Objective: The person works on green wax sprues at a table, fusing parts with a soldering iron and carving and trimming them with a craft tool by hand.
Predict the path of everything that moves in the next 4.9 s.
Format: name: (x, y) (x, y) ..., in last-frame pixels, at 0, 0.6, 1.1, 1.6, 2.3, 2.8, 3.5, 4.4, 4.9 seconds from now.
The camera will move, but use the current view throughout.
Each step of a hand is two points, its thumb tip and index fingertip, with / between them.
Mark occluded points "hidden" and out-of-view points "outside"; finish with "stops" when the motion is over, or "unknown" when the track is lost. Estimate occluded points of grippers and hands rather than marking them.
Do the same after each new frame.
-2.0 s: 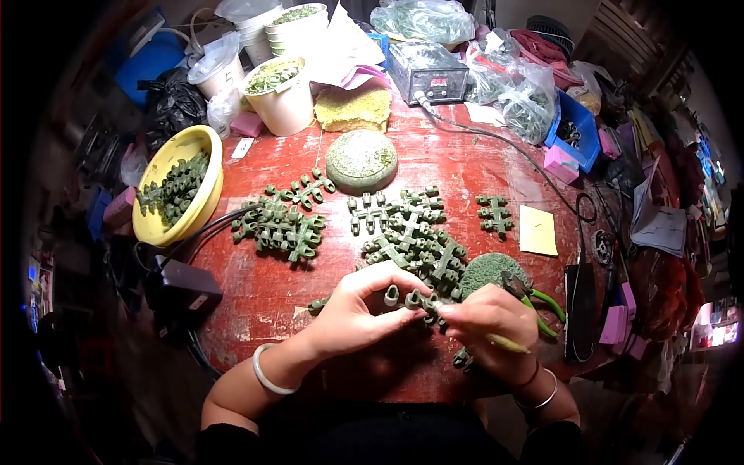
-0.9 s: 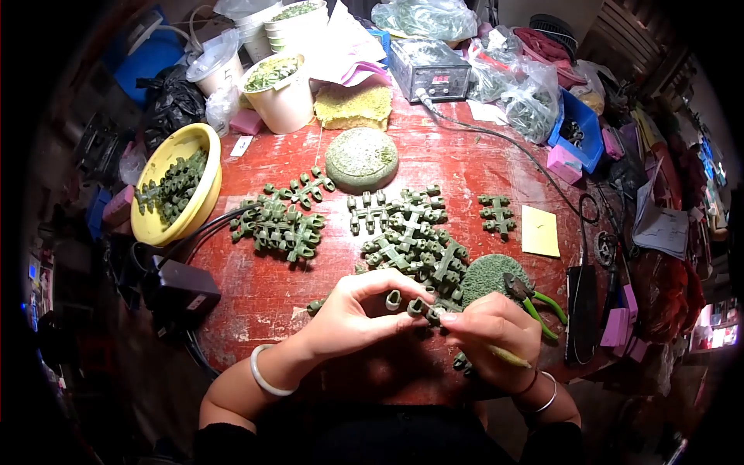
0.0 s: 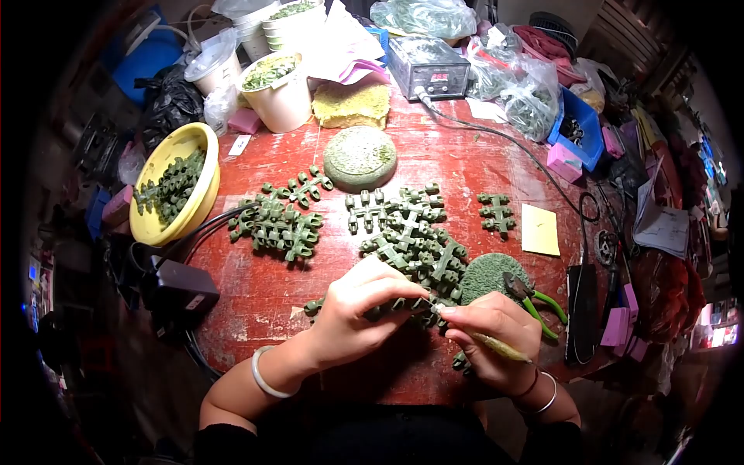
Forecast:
yellow-handled craft tool: (491, 342) (491, 345) (487, 346) (501, 332) (478, 313) (494, 324) (504, 333) (521, 311) (485, 297)
green wax sprue: (409, 308) (413, 309) (418, 308) (410, 283) (427, 314) (412, 299) (404, 284) (391, 275) (421, 264)
left hand: (404, 314)/(422, 295) (414, 326)/(426, 297) (414, 321)/(426, 290) (395, 294)/(415, 254) (409, 322)/(429, 278) (405, 315)/(424, 263) (392, 287)/(416, 245) (366, 244)/(408, 250) (388, 267)/(379, 292)
right hand: (444, 332)/(445, 310) (442, 335)/(443, 310) (446, 340)/(444, 316) (458, 327)/(453, 303) (452, 313)/(453, 292) (461, 319)/(467, 278) (464, 338)/(460, 303) (489, 284)/(487, 261) (463, 279)/(462, 257)

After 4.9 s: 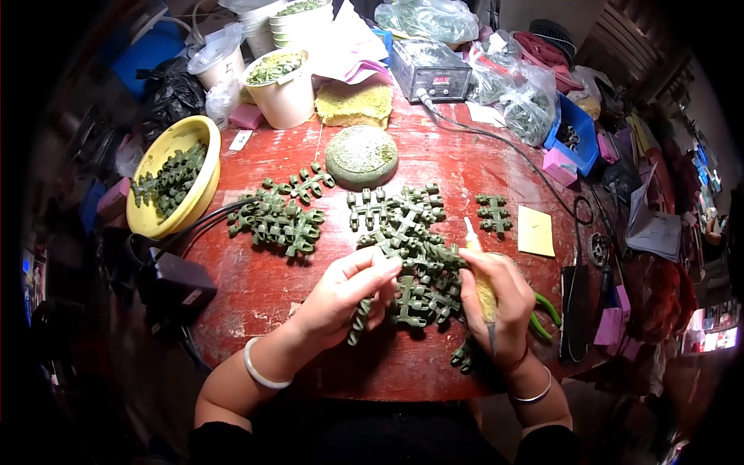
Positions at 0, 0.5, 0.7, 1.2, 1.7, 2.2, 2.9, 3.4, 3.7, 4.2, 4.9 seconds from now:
yellow-handled craft tool: (485, 293) (492, 298) (506, 312) (506, 317) (513, 305) (503, 317) (489, 332) (486, 333) (484, 330) (486, 323) (477, 330)
green wax sprue: (423, 260) (431, 280) (427, 281) (423, 272) (416, 265) (420, 269) (305, 202) (311, 194) stops
green wax sprue: (369, 209) (369, 209) (369, 209) (369, 209) (369, 209) (369, 209) (369, 209) (369, 209) (371, 233) (377, 249) (403, 297)
left hand: (391, 262)/(382, 287) (406, 290)/(413, 283) (403, 288)/(410, 281) (398, 280)/(401, 275) (393, 272)/(396, 263) (394, 285)/(402, 267) (291, 211)/(285, 189) (341, 243)/(359, 212) (365, 264)/(378, 248) (374, 263)/(375, 217) (420, 329)/(416, 270)
right hand: (463, 275)/(464, 254) (467, 287)/(471, 259) (470, 301)/(473, 267) (466, 316)/(460, 287) (474, 302)/(473, 282) (462, 320)/(460, 292) (447, 342)/(439, 318) (442, 342)/(438, 318) (442, 332)/(439, 309) (447, 322)/(446, 297) (448, 322)/(451, 293)

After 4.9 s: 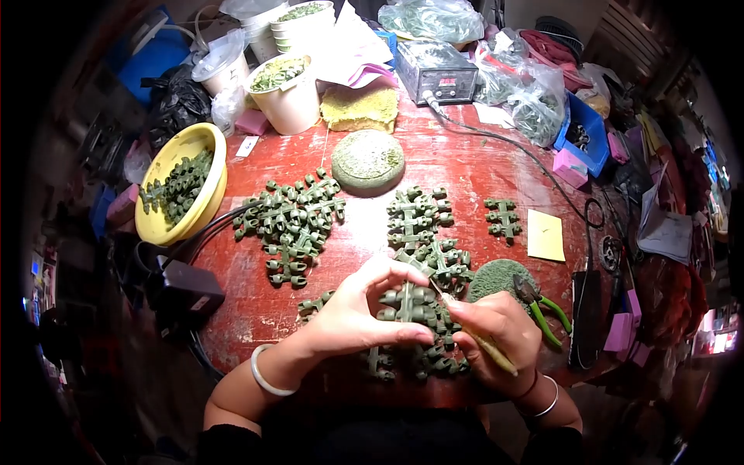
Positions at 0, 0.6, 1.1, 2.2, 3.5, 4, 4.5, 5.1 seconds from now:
yellow-handled craft tool: (481, 341) (485, 343) (488, 342) (492, 343) (491, 341) (495, 340) (500, 316) (500, 317)
green wax sprue: (407, 307) (413, 311) (416, 310) (418, 303) (411, 304) (416, 304) (425, 314) (424, 307)
left hand: (424, 338)/(421, 278) (421, 327)/(427, 294) (418, 325)/(425, 294) (413, 318)/(421, 289) (418, 318)/(423, 290) (412, 318)/(420, 290) (414, 330)/(425, 298) (417, 322)/(427, 289)
right hand: (452, 332)/(456, 304) (443, 341)/(443, 313) (451, 336)/(452, 311) (453, 339)/(454, 312) (447, 341)/(446, 315) (452, 336)/(451, 312) (463, 327)/(457, 304) (463, 320)/(459, 295)

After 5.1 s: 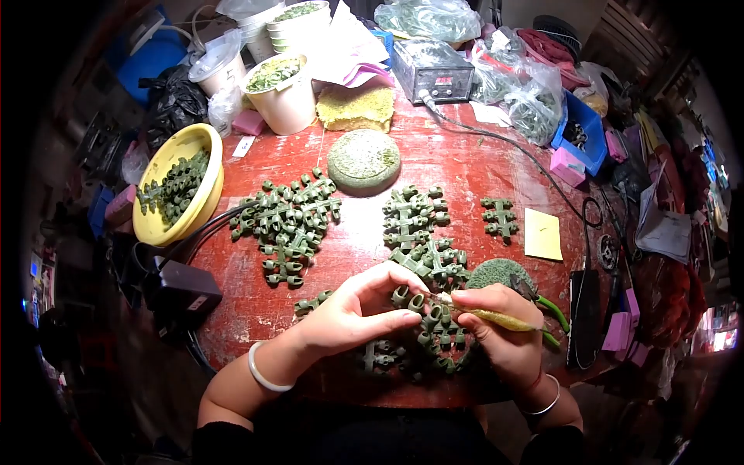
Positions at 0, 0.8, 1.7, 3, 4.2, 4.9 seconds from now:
yellow-handled craft tool: (495, 317) (506, 321) (496, 342) (492, 340) (476, 353) (449, 353)
green wax sprue: (418, 307) (412, 312) (423, 330) (405, 304) stops
left hand: (412, 322)/(422, 289) (413, 326)/(421, 299) (413, 340)/(434, 319) (409, 311)/(419, 277) (408, 298)/(421, 286) (409, 297)/(417, 281)
right hand: (459, 320)/(454, 295) (469, 324)/(463, 306) (449, 348)/(447, 333) (449, 332)/(448, 312) (442, 334)/(437, 314) (434, 348)/(425, 325)

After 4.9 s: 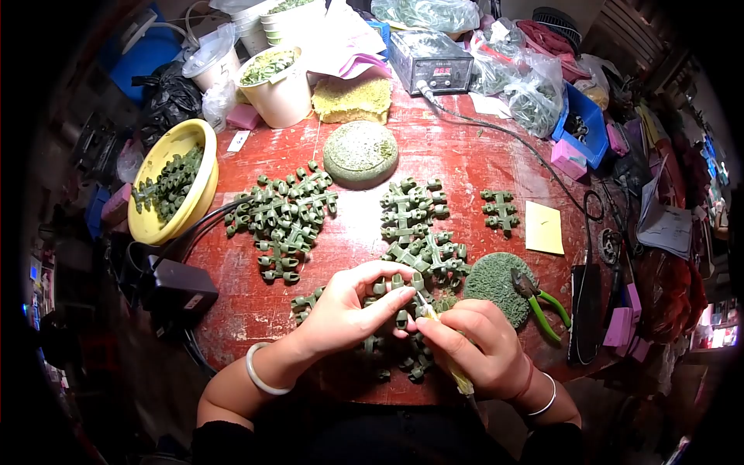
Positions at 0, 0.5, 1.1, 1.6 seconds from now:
yellow-handled craft tool: (449, 351) (507, 328) (513, 300) (476, 318)
green wax sprue: (401, 299) (404, 305) (402, 288) (428, 306)
left hand: (408, 293)/(416, 276) (409, 296)/(421, 281) (406, 295)/(416, 260) (413, 313)/(429, 285)
right hand: (434, 345)/(424, 322) (461, 329)/(461, 308) (492, 294)/(478, 290) (451, 315)/(452, 292)

